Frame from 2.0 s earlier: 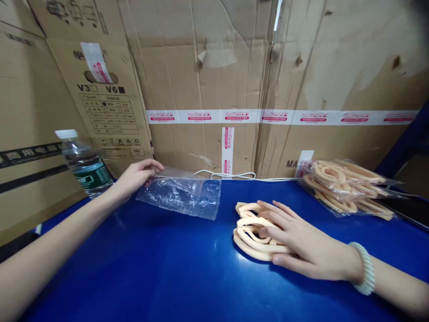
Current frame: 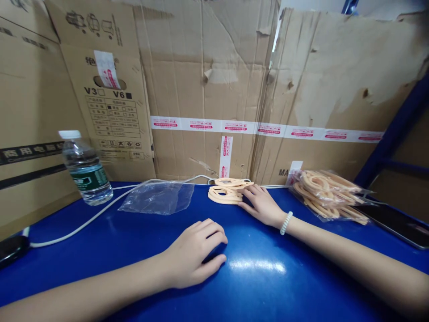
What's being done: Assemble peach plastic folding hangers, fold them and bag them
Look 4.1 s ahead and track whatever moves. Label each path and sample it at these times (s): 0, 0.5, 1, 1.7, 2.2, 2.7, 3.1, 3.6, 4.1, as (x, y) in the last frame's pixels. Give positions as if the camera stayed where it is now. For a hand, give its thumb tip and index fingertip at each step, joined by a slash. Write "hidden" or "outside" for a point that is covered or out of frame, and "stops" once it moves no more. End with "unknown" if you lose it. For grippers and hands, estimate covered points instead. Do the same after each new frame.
peach folding hanger body: hidden (231, 185) (241, 246) (232, 239) (225, 274) (218, 294) (220, 303) (212, 264) (225, 247)
small peach hanger end piece: hidden hidden hidden hidden hidden hidden hidden (270, 218) (263, 209)
left hand: (223, 256)/(227, 249) (221, 255)/(227, 250) (231, 238)/(231, 227) (224, 223)/(222, 229) (238, 256)/(241, 254) (239, 262)/(231, 284) (237, 263)/(227, 284) (233, 232)/(235, 242) (219, 210)/(232, 218)
right hand: (238, 202)/(237, 192) (241, 185)/(245, 185) (257, 220)/(253, 214) (266, 212)/(267, 218) (255, 246)/(253, 250) (262, 266)/(245, 264) (261, 284)/(248, 283) (278, 220)/(264, 201) (262, 248)/(246, 233)

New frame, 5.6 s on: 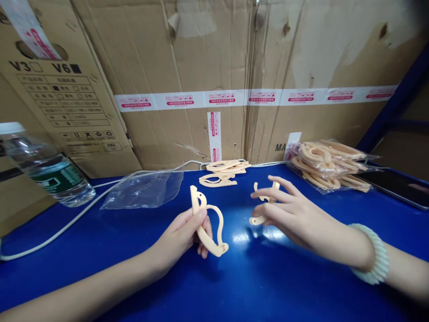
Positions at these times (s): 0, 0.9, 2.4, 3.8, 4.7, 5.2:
peach folding hanger body: (204, 231) (205, 226) (214, 233) (214, 243) (187, 245) (208, 243)
curved peach hanger arm: (267, 204) (260, 195) (254, 196) stops
small peach hanger end piece: hidden hidden hidden (255, 250) (277, 182) (264, 185)
left hand: (212, 207)/(207, 233) (210, 207)/(210, 229) (219, 229)/(228, 219) (219, 239)/(229, 229) (214, 214)/(216, 226) (211, 207)/(205, 213)
right hand: (271, 215)/(254, 221) (268, 207)/(259, 207) (254, 250)/(228, 235) (244, 238)/(246, 258) (277, 187)/(266, 188) (268, 213)/(249, 210)

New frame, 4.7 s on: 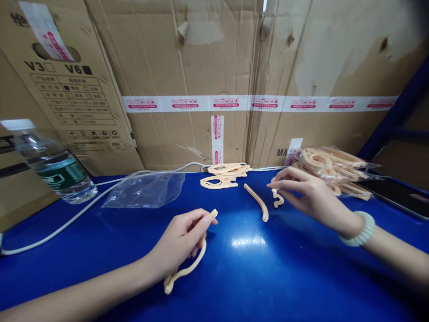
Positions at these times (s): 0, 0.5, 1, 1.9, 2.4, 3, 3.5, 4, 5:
peach folding hanger body: (188, 246) (208, 244) (218, 245) (215, 245) (214, 246) (211, 214) (203, 200) stops
curved peach hanger arm: (258, 200) (258, 200) (258, 200) (258, 200) (258, 200) (258, 200) (258, 200) (258, 200) (263, 188)
peach hanger hook: hidden (226, 237) (242, 230) (256, 249) (246, 218) (236, 196) stops
small peach hanger end piece: (278, 186) (266, 188) (266, 188) (266, 188) (266, 188) (266, 188) (272, 186) hidden hidden
left hand: (215, 215)/(217, 228) (212, 208)/(206, 215) (217, 216)/(208, 212) (225, 266)/(229, 281) (222, 261)/(235, 274) (211, 232)/(221, 225) (208, 229)/(211, 213) (207, 229)/(212, 214) (208, 230)/(214, 219)
right hand: (278, 191)/(267, 192) (269, 217)/(250, 213) (246, 270)/(243, 259) (236, 288)/(251, 287) (249, 228)/(239, 217) (259, 215)/(247, 209) (278, 198)/(276, 202) (272, 201)/(268, 199) (262, 209)/(254, 199)

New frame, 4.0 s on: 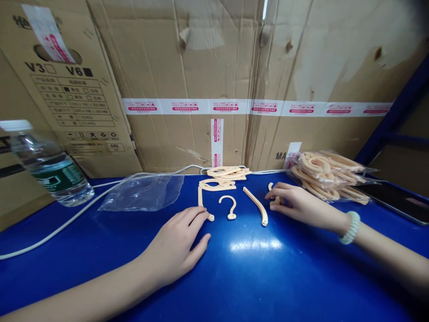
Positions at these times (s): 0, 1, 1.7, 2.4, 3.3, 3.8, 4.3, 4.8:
peach folding hanger body: hidden hidden (228, 172) (229, 168) (235, 237) (224, 232) (227, 234) (211, 289)
curved peach hanger arm: (258, 204) (263, 193) stops
left hand: (206, 234)/(211, 218) (207, 235)/(213, 223) (211, 241)/(221, 239) (208, 239)/(222, 234) (232, 249)/(227, 254) (217, 225)/(214, 234) (220, 231)/(218, 240) (235, 258)/(237, 255)
right hand: (271, 205)/(267, 203) (262, 213)/(254, 203) (245, 192)/(237, 180) (234, 163)/(231, 161) (248, 241)/(248, 235) (257, 214)/(261, 218) (260, 207)/(263, 208) (250, 246)/(243, 253)

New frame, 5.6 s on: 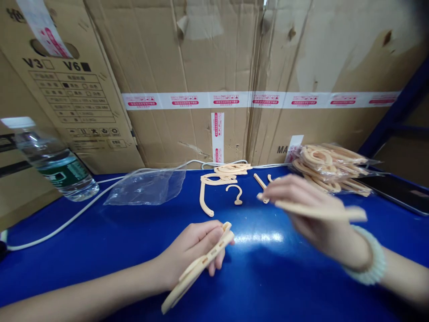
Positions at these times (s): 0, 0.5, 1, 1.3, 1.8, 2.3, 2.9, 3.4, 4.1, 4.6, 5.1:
peach folding hanger body: (199, 267) (201, 256) (209, 246) (220, 239) (218, 233) (216, 232) (216, 233) (220, 235) (216, 234) (212, 229) (212, 230)
curved peach hanger arm: hidden hidden hidden hidden (263, 213) (271, 183) (258, 185) (260, 189) stops
small peach hanger end piece: (315, 211) (285, 190) stops
small peach hanger end piece: hidden hidden hidden hidden hidden hidden hidden hidden hidden (226, 232) (240, 245)
left hand: (229, 227)/(231, 249) (223, 212)/(230, 225) (217, 206)/(224, 204) (226, 220)/(230, 215) (225, 223)/(229, 223) (221, 215)/(225, 218) (221, 216)/(225, 218) (225, 220)/(228, 217) (223, 224)/(230, 228) (217, 224)/(225, 229) (216, 225)/(221, 227)
right hand: (282, 203)/(265, 208) (283, 182)/(279, 179) (247, 287)/(219, 278) (243, 276)/(227, 272) (249, 241)/(250, 252) (264, 203)/(253, 206) (261, 201)/(256, 202) (255, 235)/(235, 223) (253, 244)/(232, 227) (254, 237)/(240, 213) (257, 241)/(251, 220)

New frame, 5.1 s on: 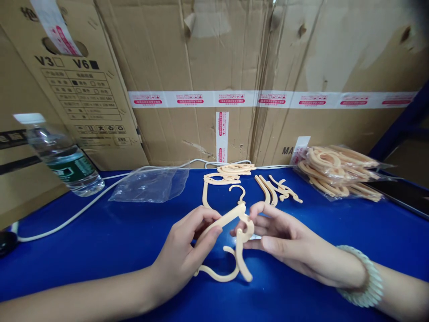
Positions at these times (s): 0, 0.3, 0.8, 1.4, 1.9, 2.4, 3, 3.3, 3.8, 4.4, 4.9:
peach folding hanger body: (214, 231) (214, 232) (221, 253) (198, 252) (201, 248) (220, 247) (217, 249) (215, 253) (192, 198) (201, 199) (205, 201)
peach hanger hook: hidden hidden hidden (198, 272) (224, 253) (240, 231) (258, 246) (259, 247) (256, 231) (243, 198) (242, 195)
small peach hanger end piece: (243, 248) (273, 241) (273, 271) (285, 186) (286, 190) (286, 194) stops
left hand: (219, 225)/(224, 228) (221, 232)/(227, 220) (229, 255)/(228, 248) (222, 222)/(223, 238) (220, 209)/(215, 216) (223, 215)/(215, 219) (238, 275)/(241, 271) (243, 276)/(230, 280) (204, 211)/(209, 214) (213, 223)/(219, 210) (214, 221)/(218, 220)
right hand: (261, 244)/(255, 222) (254, 225)/(254, 231) (244, 259)/(261, 279) (283, 187)/(277, 188) (284, 198)/(265, 196) (247, 284)/(235, 259) (246, 287)/(249, 277) (245, 291)/(252, 285) (250, 255)/(247, 246) (247, 209)/(240, 199) (249, 207)/(240, 204)

